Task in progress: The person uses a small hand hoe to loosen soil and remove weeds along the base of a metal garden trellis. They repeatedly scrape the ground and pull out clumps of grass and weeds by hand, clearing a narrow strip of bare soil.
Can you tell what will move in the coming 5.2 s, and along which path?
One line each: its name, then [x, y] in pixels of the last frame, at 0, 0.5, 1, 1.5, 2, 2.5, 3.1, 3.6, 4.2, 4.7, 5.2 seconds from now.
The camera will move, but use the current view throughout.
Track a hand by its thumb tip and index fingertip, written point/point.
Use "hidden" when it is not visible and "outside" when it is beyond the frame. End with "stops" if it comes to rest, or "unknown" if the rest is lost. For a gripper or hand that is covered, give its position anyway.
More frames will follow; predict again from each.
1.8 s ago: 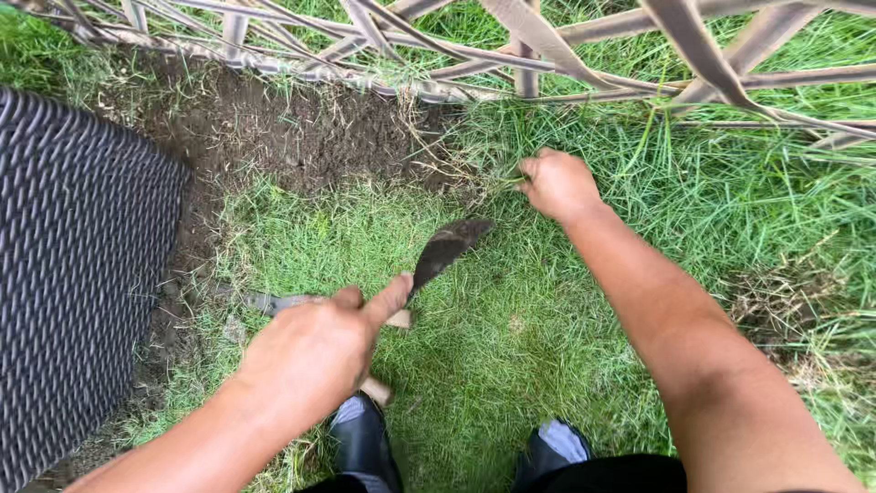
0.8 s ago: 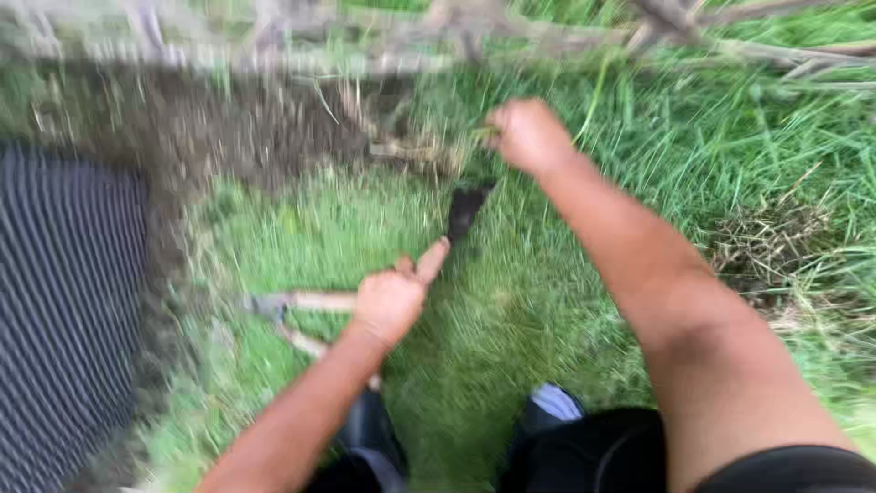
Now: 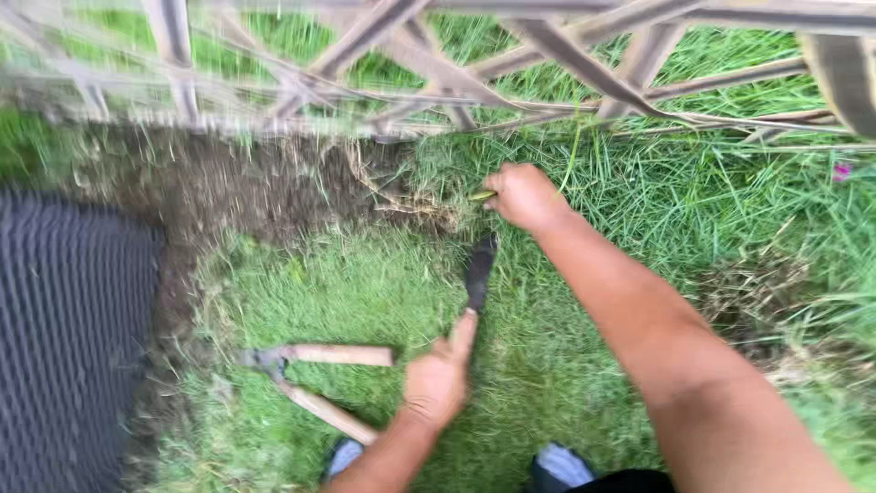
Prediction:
small hand hoe with dark blade and wooden handle: [475, 292] [440, 287] [453, 246] [450, 232] [410, 275] [482, 265] [485, 247] [497, 246] [480, 230] [475, 236] [424, 248]
grass clump with long yellow stems: [452, 194] [476, 146] [469, 155] [442, 146] [471, 142] [470, 176] [482, 153] [470, 133] [428, 147] [437, 137] [502, 105]
left hand: [436, 322]/[459, 276] [359, 373]/[422, 299] [438, 300]/[431, 237] [424, 287]/[448, 238] [375, 350]/[392, 295] [471, 327]/[462, 270] [464, 285]/[480, 229] [466, 314]/[474, 270] [463, 305]/[470, 259] [478, 306]/[465, 254] [374, 327]/[398, 273]
right hand: [489, 194]/[488, 178] [510, 153]/[515, 133] [500, 158]/[506, 136] [479, 179]/[482, 136] [477, 139]/[483, 130] [489, 170]/[506, 179] [508, 165]/[527, 122] [512, 160]/[508, 111] [486, 162]/[470, 127] [472, 150]/[484, 149] [540, 114]/[548, 146]

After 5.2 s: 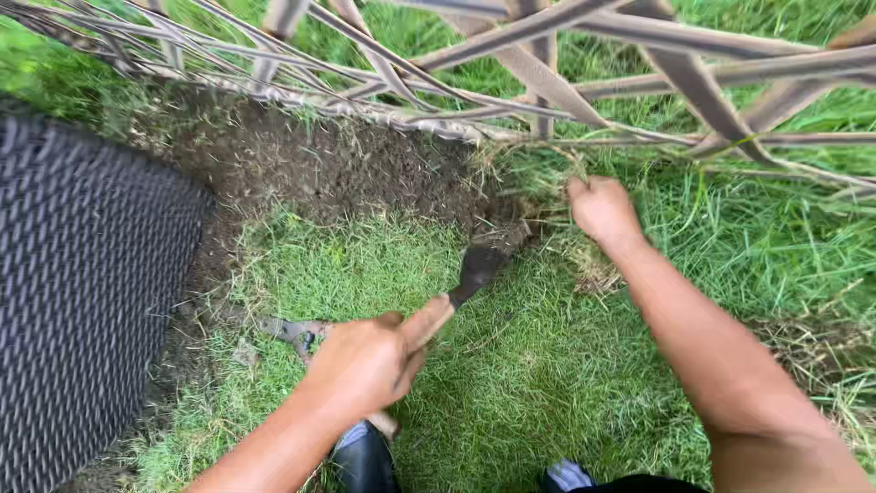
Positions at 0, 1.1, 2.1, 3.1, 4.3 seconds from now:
small hand hoe with dark blade and wooden handle: [467, 285] [442, 247] [382, 208] [485, 270] [594, 290]
grass clump with long yellow stems: [547, 173] [504, 179] [772, 263] [809, 288] [809, 288]
grass clump with tangled brown roots: hidden hidden hidden [579, 199] [581, 219]
left hand: [410, 352]/[439, 305] [417, 311]/[436, 260] [350, 258]/[374, 230] [438, 320]/[470, 281] [556, 337]/[586, 293]
right hand: [577, 186]/[580, 214] [518, 214]/[534, 180] [771, 246]/[797, 225] [541, 264]/[550, 210] [613, 216]/[613, 208]

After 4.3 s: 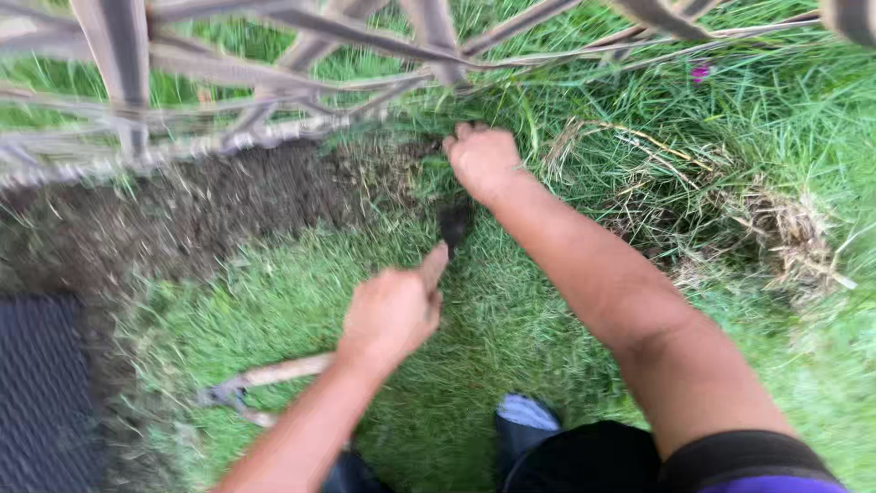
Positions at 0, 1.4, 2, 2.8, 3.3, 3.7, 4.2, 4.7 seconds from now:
small hand hoe with dark blade and wooden handle: [450, 236] [449, 223] [431, 274] [398, 259] [441, 235] [382, 273] [383, 235] [366, 269]
grass clump with tangled brown roots: [445, 162] [482, 152] [426, 171] [418, 168] [434, 170] [449, 155] [466, 147] [430, 191]
left hand: [430, 295]/[445, 241] [414, 263]/[433, 225] [402, 350]/[409, 303] [391, 325]/[389, 280] [436, 287]/[430, 246] [369, 334]/[358, 298] [371, 295]/[361, 253] [365, 326]/[345, 282]
right hand: [470, 147]/[469, 138] [488, 156]/[496, 135] [445, 165]/[447, 157] [438, 173]/[455, 177] [450, 177]/[466, 174] [463, 147]/[483, 151] [473, 156]/[488, 157] [436, 203]/[455, 198]

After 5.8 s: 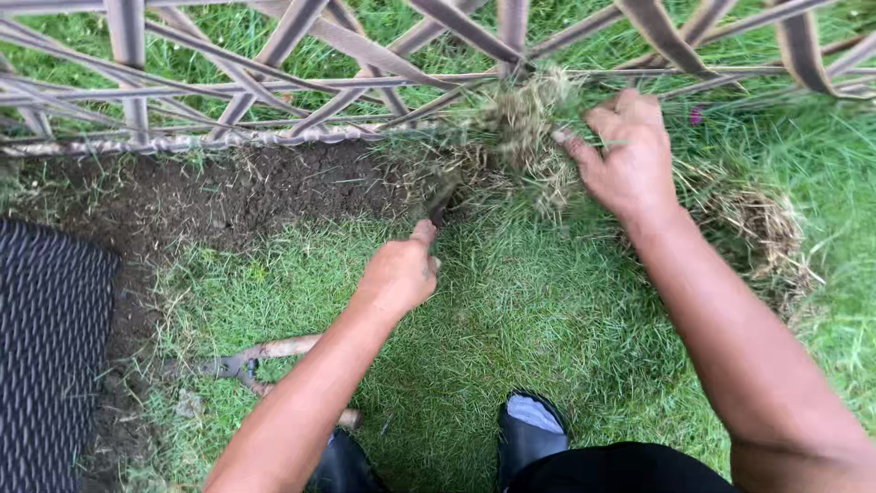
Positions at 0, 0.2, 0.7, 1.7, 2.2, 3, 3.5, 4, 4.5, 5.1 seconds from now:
small hand hoe with dark blade and wooden handle: [434, 212] [413, 217] [589, 217] [553, 186] [352, 232] [339, 249] [378, 257] [372, 224] [412, 215] [374, 185]
grass clump with tangled brown roots: [534, 126] [488, 133] [661, 153] hidden hidden hidden hidden hidden hidden hidden
pile of dry pulled weeds: [746, 233] [746, 233] [746, 233] [652, 211] [598, 198] stops
small tuft of green grass: hidden hidden hidden hidden hidden [418, 168] [414, 162] [426, 154] [446, 154] [449, 127]
left hand: [428, 262]/[426, 229] [414, 260]/[402, 220] [548, 270]/[547, 220] [505, 264]/[525, 206] [342, 269]/[355, 233] [320, 282]/[330, 266] [379, 301]/[363, 279] [369, 275]/[349, 241] [417, 258]/[399, 225] [386, 234]/[361, 199]
right hand: [558, 139]/[582, 114] [513, 163]/[533, 146] [689, 189]/[710, 192] unknown

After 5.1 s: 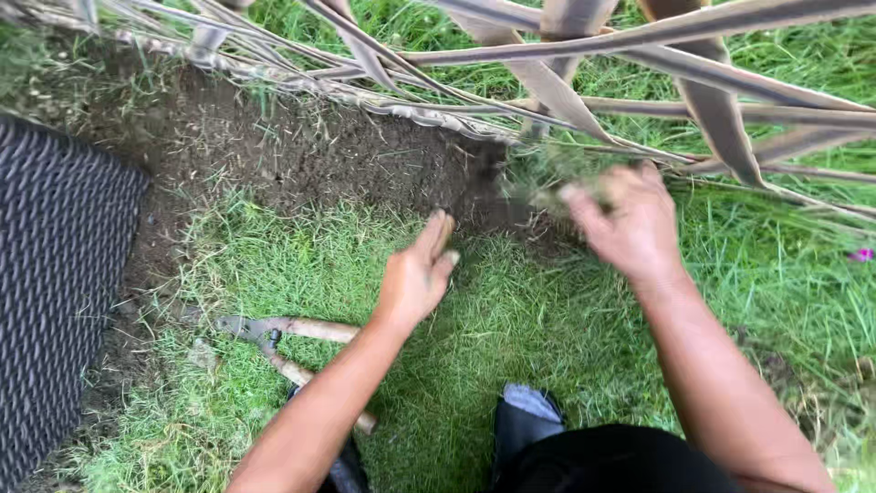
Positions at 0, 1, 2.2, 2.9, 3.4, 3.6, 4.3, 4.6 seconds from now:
small hand hoe with dark blade and wooden handle: [454, 208] [403, 249] [444, 218] [435, 261] [461, 229] [395, 253] [430, 290] [450, 249]
clump of weeds with soil: hidden [492, 218] [524, 201] [510, 206] [516, 215] [540, 212] [528, 253] [579, 223]
left hand: [449, 262]/[436, 217] [406, 280]/[394, 257] [445, 260]/[433, 220] [432, 306]/[417, 277] [430, 279]/[440, 241] [386, 299]/[369, 256] [391, 335]/[419, 295] [416, 298]/[427, 257]
right hand: [572, 209]/[588, 212] [490, 195]/[512, 199] [498, 224]/[514, 223] [483, 181]/[508, 180] [493, 219]/[511, 221] [520, 220]/[522, 208] [512, 294]/[508, 228] [572, 231]/[588, 192]

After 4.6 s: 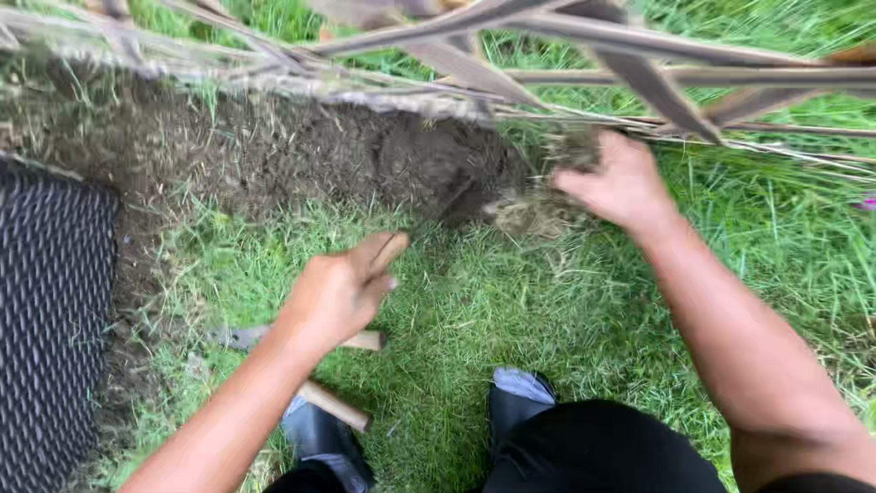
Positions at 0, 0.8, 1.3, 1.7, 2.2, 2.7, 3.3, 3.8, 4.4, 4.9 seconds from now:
small hand hoe with dark blade and wooden handle: [422, 227] [436, 242] [403, 229] [444, 223] [490, 224] [580, 260] outside outside outside [545, 313]
pile of dry pulled weeds: hidden [810, 362] [810, 362] [810, 362] [810, 362] [810, 362] [810, 362] [810, 362] outside outside
clump of weeds with soil: [554, 185] [499, 182] [544, 190] [591, 241] [578, 197] [667, 219] outside outside hidden hidden
left hand: [393, 281]/[399, 238] [384, 304]/[415, 247] [342, 301]/[364, 248] [432, 259]/[438, 222] [408, 299]/[468, 232] [501, 291]/[542, 257] [808, 474]/outside [837, 470]/outside [789, 488]/[853, 476] [462, 374]/[509, 311]
right hand: [548, 194]/[561, 151] [510, 230]/[479, 178] [532, 186]/[551, 154] [592, 237]/[612, 210] [571, 222]/[580, 168] [657, 241]/[684, 217] outside outside outside [617, 304]/[601, 252]

